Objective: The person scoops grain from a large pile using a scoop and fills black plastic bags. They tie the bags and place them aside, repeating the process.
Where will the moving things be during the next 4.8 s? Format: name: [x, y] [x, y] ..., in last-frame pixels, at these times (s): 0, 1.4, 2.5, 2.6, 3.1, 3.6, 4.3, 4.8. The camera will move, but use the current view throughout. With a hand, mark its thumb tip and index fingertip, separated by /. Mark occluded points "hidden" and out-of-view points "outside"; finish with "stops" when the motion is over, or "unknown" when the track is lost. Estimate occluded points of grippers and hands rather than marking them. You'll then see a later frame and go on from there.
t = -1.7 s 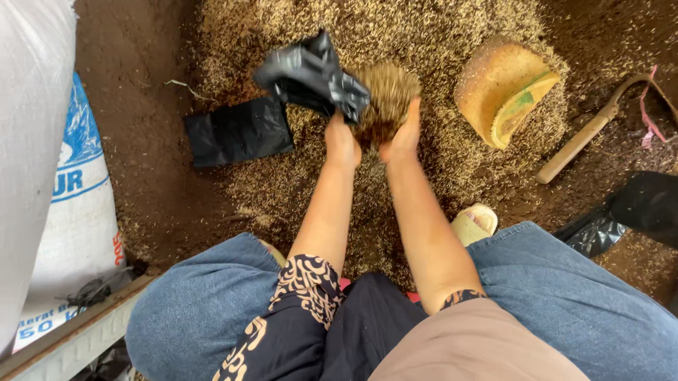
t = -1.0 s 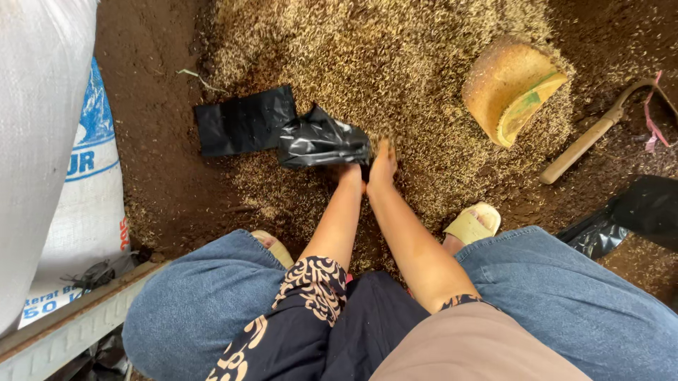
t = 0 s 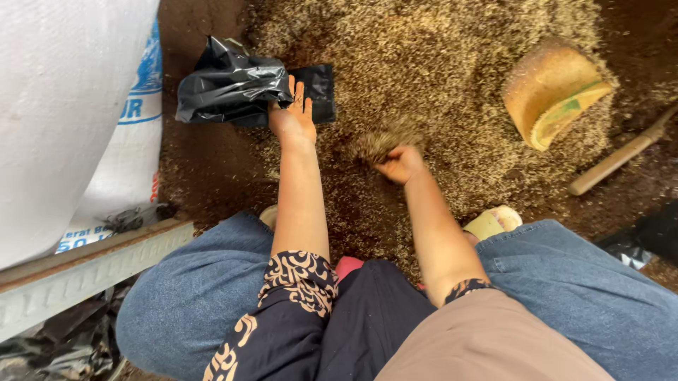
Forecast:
open black plastic bag: [231, 87] [298, 135] [312, 185] stops
flat folded black plastic bags: [297, 95] [297, 95] [249, 137] [261, 141] stops
left hand: [269, 95]/[280, 77] [290, 158]/[290, 151] [256, 133]/[237, 115] [288, 99]/[267, 85] [316, 72]/[299, 77] [343, 75]/[329, 89] [322, 78]/[291, 85] [360, 90]/[340, 103]
right hand: [388, 150]/[380, 146] [389, 116]/[379, 107] [422, 90]/[417, 84] [458, 85]/[462, 79] [464, 75]/[480, 97] [472, 73]/[474, 95] [485, 92]/[478, 107] [470, 87]/[461, 101]

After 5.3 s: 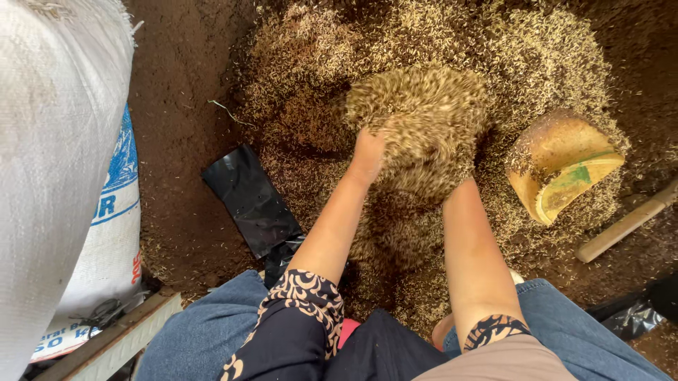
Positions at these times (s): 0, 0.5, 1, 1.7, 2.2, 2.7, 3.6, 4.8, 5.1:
left hand: [390, 125]/[392, 130] [320, 132]/[289, 130] [365, 131]/[348, 135] [331, 108]/[299, 112] [352, 117]/[330, 125] [373, 127]/[353, 130] [338, 125]/[305, 124] [318, 101]/[287, 103] [281, 36]/[253, 33]
right hand: [442, 118]/[426, 123] [472, 144]/[481, 140] [460, 129]/[458, 137] [483, 107]/[508, 104] [479, 105]/[491, 124] [449, 120]/[445, 117] [466, 105]/[490, 118] [465, 114]/[467, 111] [449, 108]/[457, 96]

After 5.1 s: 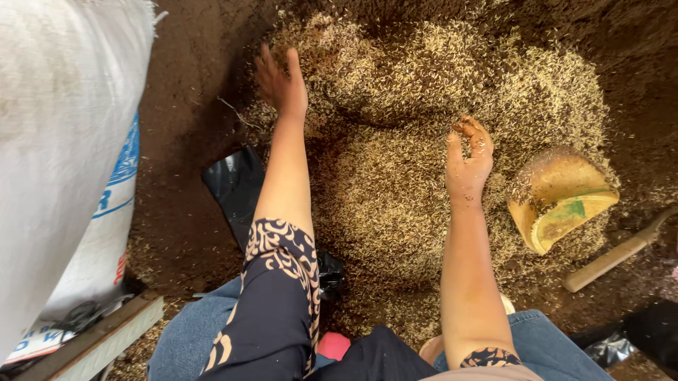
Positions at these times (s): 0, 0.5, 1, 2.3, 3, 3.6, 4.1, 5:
yellow plastic scoop: [559, 198] [559, 198] [559, 198] [559, 198] [559, 198] [575, 187] [567, 54] [506, 55]
left hand: [293, 49]/[264, 42] [414, 89]/[376, 59] [407, 104]/[402, 97] [325, 153]/[294, 143] [342, 138]/[338, 135] [425, 161]/[405, 114] [429, 158]/[411, 116] [353, 125]/[335, 122]
right hand: [452, 138]/[461, 127] [422, 95]/[430, 76] [472, 118]/[473, 105] [492, 201]/[496, 198] [474, 168]/[464, 173] [590, 205]/[621, 219] [574, 81]/[581, 76] [514, 140]/[502, 147]

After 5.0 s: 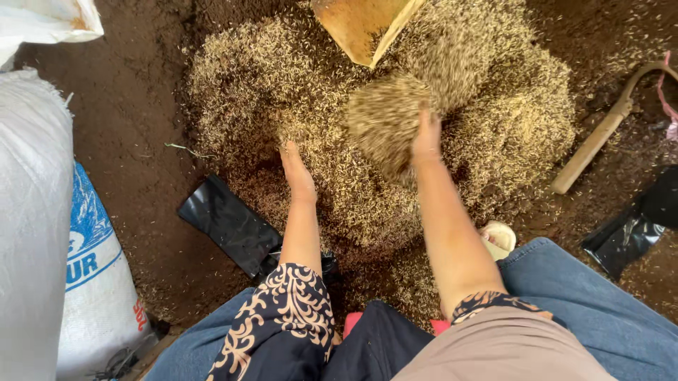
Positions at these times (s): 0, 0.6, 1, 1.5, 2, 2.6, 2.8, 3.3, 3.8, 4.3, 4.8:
left hand: [288, 141]/[281, 145] [318, 133]/[290, 142] [329, 145]/[296, 141] [318, 168]/[287, 164] [299, 183]/[279, 183] [291, 159]/[275, 161] [293, 162]/[274, 164] [291, 160]/[275, 160] [323, 126]/[297, 114] [355, 139]/[319, 115] [343, 131]/[322, 113]
right hand: [422, 96]/[426, 105] [404, 147]/[410, 122] [409, 116]/[406, 95] [389, 132]/[391, 112] [450, 143]/[453, 146] [539, 90]/[522, 85] [551, 95]/[552, 88] [458, 108]/[456, 111] [352, 141]/[344, 117] [482, 109]/[481, 103] [436, 98]/[444, 105]

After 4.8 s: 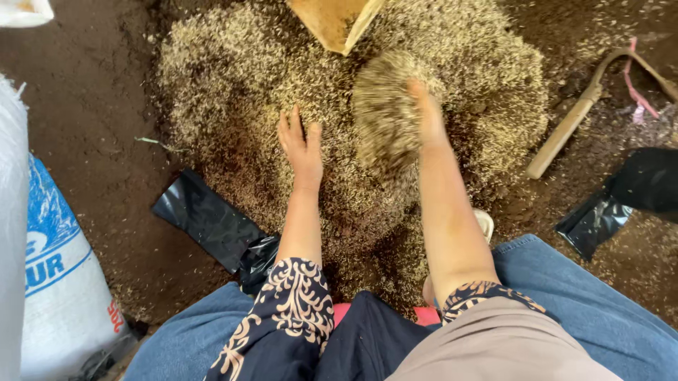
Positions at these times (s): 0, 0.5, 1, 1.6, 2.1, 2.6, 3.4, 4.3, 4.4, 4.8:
left hand: [317, 119]/[294, 101] [333, 127]/[308, 100] [332, 130]/[307, 103] [332, 139]/[315, 109] [331, 134]/[314, 108] [276, 147]/[257, 140] [289, 162]/[296, 160] [282, 189]/[257, 193] [292, 185]/[271, 191] [290, 167]/[287, 170]
right hand: [409, 83]/[419, 90] [470, 109]/[481, 88] [405, 106]/[399, 100] outside [380, 63]/[393, 58] [373, 117]/[381, 95] [380, 129]/[382, 135] [386, 158]/[408, 157] [383, 158]/[399, 161] [381, 144]/[380, 152]

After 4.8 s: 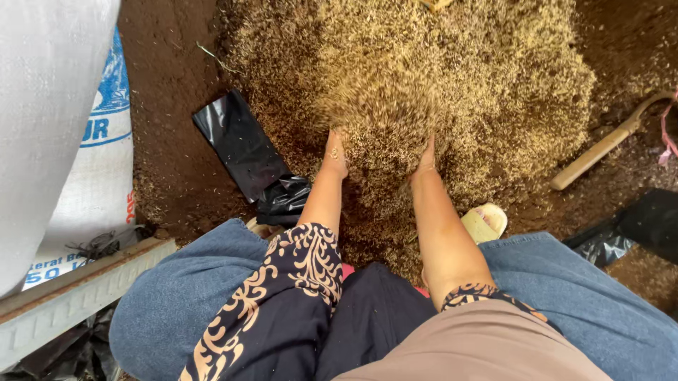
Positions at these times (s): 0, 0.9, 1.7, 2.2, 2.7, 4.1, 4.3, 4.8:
open black plastic bag: [284, 200] [284, 200] [297, 198] [357, 143] [373, 142] [398, 167] stops
yellow plastic scoop: [435, 4] [435, 4] [435, 4] [435, 4] [435, 4] [498, 131] [482, 129] [483, 138]
left hand: [338, 124]/[330, 129] [364, 177]/[354, 147] [305, 183]/[286, 163] [319, 134]/[312, 122] [361, 126]/[348, 112] [358, 83]/[337, 83] [378, 87]/[353, 81] [371, 82]/[342, 73]
right hand: [432, 130]/[424, 141] [381, 152]/[375, 130] [315, 190]/[315, 180] [352, 159]/[347, 153] [448, 48]/[444, 40] [513, 128]/[548, 104] [490, 128]/[523, 103] [492, 128]/[518, 121]

